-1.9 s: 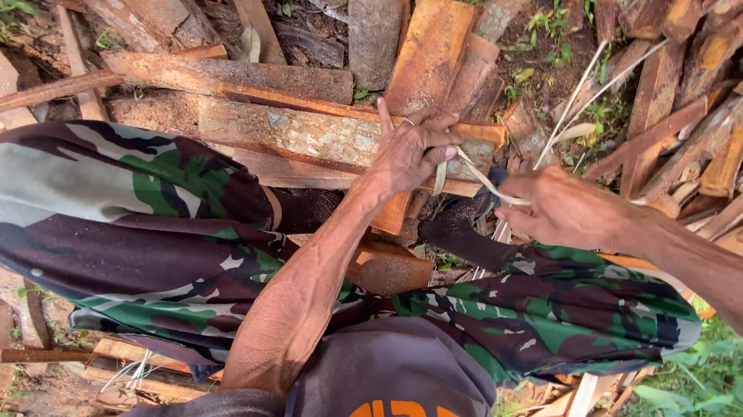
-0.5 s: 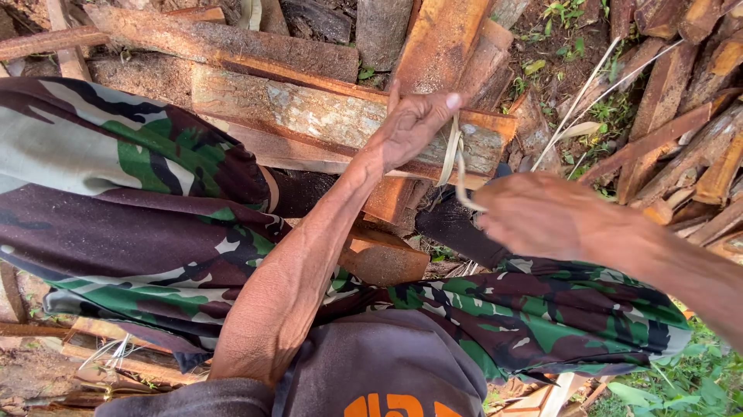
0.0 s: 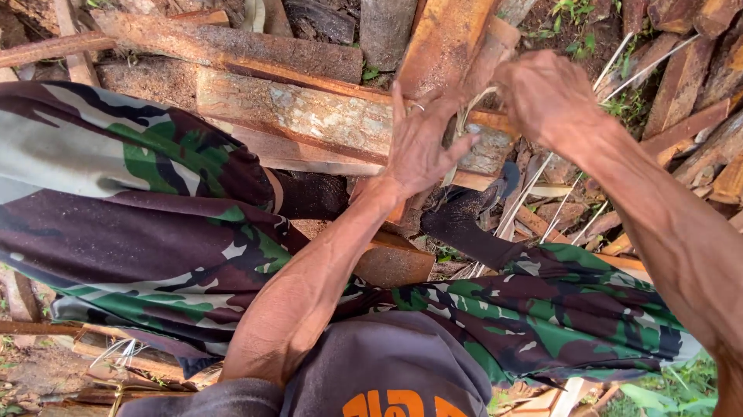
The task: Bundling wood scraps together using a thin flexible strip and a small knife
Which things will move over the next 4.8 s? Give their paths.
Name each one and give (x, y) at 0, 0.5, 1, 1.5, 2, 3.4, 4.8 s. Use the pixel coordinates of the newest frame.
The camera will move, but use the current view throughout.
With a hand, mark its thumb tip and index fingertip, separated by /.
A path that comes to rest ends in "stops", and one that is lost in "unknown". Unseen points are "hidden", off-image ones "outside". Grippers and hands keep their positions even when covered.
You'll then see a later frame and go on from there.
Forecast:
bundle of bark-covered wood slats: (352, 127) (356, 126) (357, 132) (356, 131) (349, 135) (344, 143) (357, 141)
thin pale binding strip: (462, 120) (482, 126) (481, 138) (455, 152) (457, 146) (497, 143) (474, 163)
left hand: (475, 134)/(466, 97) (474, 133)/(475, 132) (473, 136)/(477, 132) (471, 132)/(464, 122) (471, 129)/(467, 125) (475, 151)/(501, 146) (494, 169)/(501, 163)
right hand: (524, 85)/(523, 102) (549, 173)/(532, 129) (476, 206)/(498, 197) (500, 175)/(525, 174) (488, 176)/(516, 196) (519, 178)/(499, 168) (500, 208)/(502, 197)

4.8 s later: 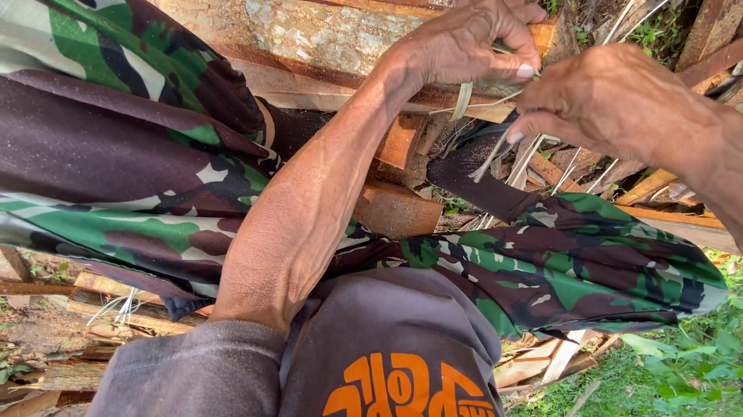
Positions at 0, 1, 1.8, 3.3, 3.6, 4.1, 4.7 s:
bundle of bark-covered wood slats: (354, 46) (349, 44) (346, 40) (349, 34) (355, 29) (371, 16) (382, 25)
thin pale binding strip: (497, 76) (478, 89) (473, 90) (499, 69) (497, 79) outside outside
left hand: (521, 82)/(529, 76) (529, 70)/(525, 72) (519, 80)/(512, 74) (512, 79)/(540, 34) (510, 83)/(548, 42) outside outside/(289, 29)
right hand: (527, 130)/(530, 118) (519, 101)/(542, 111) (503, 88)/(530, 83) (409, 106)/(416, 122) (359, 132)/(363, 140) (397, 176)/(400, 190) outside

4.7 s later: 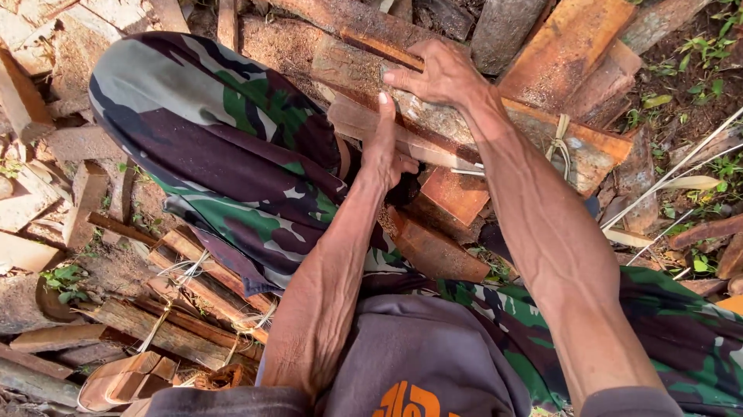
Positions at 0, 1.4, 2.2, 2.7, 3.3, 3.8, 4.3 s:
bundle of bark-covered wood slats: (467, 125) (630, 118) (496, 105) (498, 105) (506, 102) (502, 95) (499, 92)
left hand: (381, 95)/(389, 112) outside (623, 129)/(610, 99) (622, 152)/(589, 138) (670, 138)/(618, 124) (660, 130)/(612, 122) (669, 110)/(623, 118)
right hand: (388, 78)/(411, 52) (679, 164)/(659, 134) (689, 215)/(647, 197) (698, 197)/(644, 203) (580, 369)/(606, 387) (558, 350)/(575, 363) (598, 387)/(610, 391)

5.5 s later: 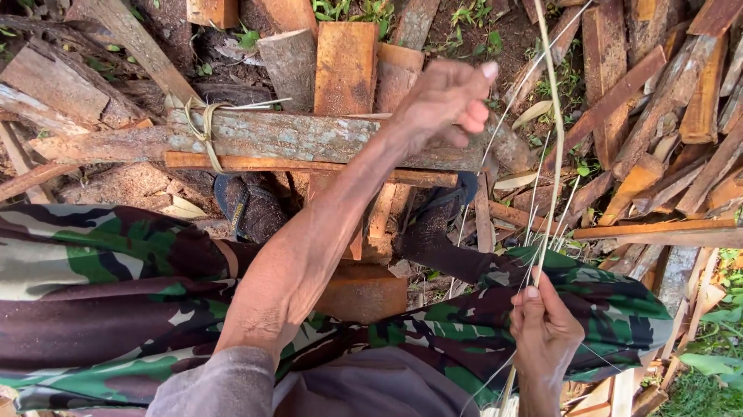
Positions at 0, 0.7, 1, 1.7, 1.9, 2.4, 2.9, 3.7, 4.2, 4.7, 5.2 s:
bundle of bark-covered wood slats: (325, 141) (325, 141) (325, 141) (325, 141) (325, 141) (325, 141) (333, 141) (340, 147) (334, 144) (335, 141) (328, 140)
thin pale binding strip: (556, 174) (468, 135) (407, 197) (404, 206) (406, 208) (414, 148) (417, 139) (418, 142) (416, 152) (416, 162) (415, 165)
left hand: (495, 76)/(468, 94) (439, 43)/(446, 31) (422, 90)/(420, 88) (414, 92)/(409, 84) (409, 84)/(406, 80) (412, 86)/(410, 82) (427, 135)/(424, 120) (427, 138)/(423, 116) (426, 142)/(431, 113) (426, 140)/(432, 116) (428, 137)/(430, 102)
right hand: (530, 291)/(536, 268) (477, 209)/(476, 196) (431, 269)/(418, 263) (430, 319)/(431, 304) (435, 320)/(441, 312) (431, 115)/(428, 117) (427, 111)/(441, 111) (455, 165)/(463, 167) (408, 202)/(407, 204) (408, 238)/(411, 216) (436, 274)/(429, 244)

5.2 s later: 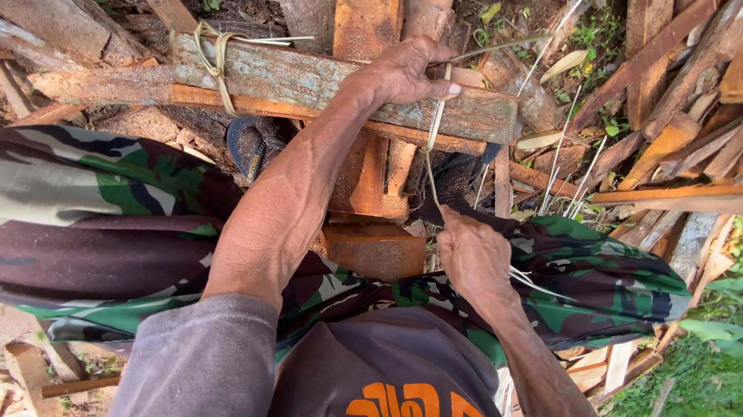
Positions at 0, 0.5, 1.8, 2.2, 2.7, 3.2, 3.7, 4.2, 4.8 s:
bundle of bark-covered wood slats: (342, 95) (344, 89) (335, 89) (336, 87) (340, 90) (334, 89) (336, 92) (322, 94) (331, 91)
thin pale binding strip: (437, 123) (455, 79) (438, 107) (451, 81) (443, 98) (441, 96) (444, 93) (439, 89) (442, 94)
left hand: (451, 93)/(455, 54) (456, 85)/(440, 71) (443, 133)/(460, 60) (436, 121)/(460, 60) (440, 121)/(460, 65) (438, 126)/(456, 64) (437, 125)/(456, 64) (444, 117)/(448, 78) (443, 100)/(449, 90)
right hand: (455, 235)/(448, 206) (435, 147)/(429, 160) (450, 82)/(452, 84) (445, 121)/(439, 115) (421, 182)/(438, 145) (448, 173)/(445, 141) (521, 28)/(505, 34) (463, 128)/(451, 115) (492, 85)/(473, 86)

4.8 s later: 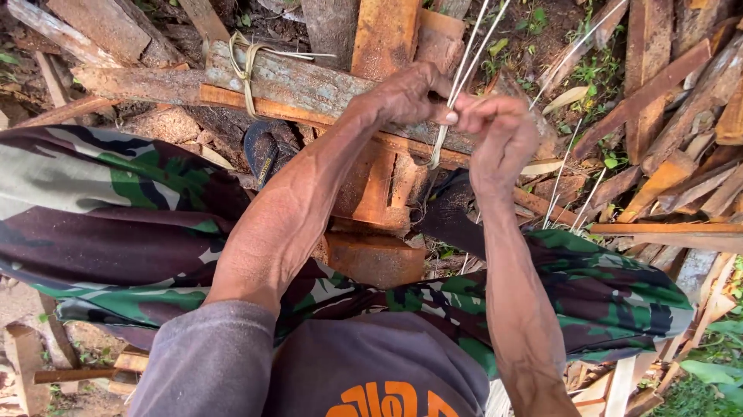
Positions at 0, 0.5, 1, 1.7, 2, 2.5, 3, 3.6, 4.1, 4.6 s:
bundle of bark-covered wood slats: (342, 107) (360, 109) (378, 108) (388, 103) (356, 105) (355, 108) (347, 112) (371, 88) (338, 110) (350, 105)
thin pale binding strip: (448, 118) (446, 120) (452, 121) (459, 112) (435, 115) (452, 112) (445, 123) (411, 130) (433, 141) (420, 145)
left hand: (450, 123)/(456, 114) (459, 121)/(459, 101) (460, 32)/(466, 52) (455, 24)/(453, 37) (433, 71)/(436, 36) (426, 36)/(430, 29) (435, 25)/(434, 45) (438, 35)/(443, 34) (456, 39)/(462, 45) (434, 41)/(445, 52)
right hand: (495, 114)/(478, 113) (394, 181)/(407, 181) (417, 177)/(419, 181) (466, 106)/(432, 131) (449, 116)/(429, 143) (517, 25)/(507, 43) (500, 100)/(476, 135) (355, 175)/(372, 180) (419, 197)/(420, 208) (366, 185)/(366, 195)

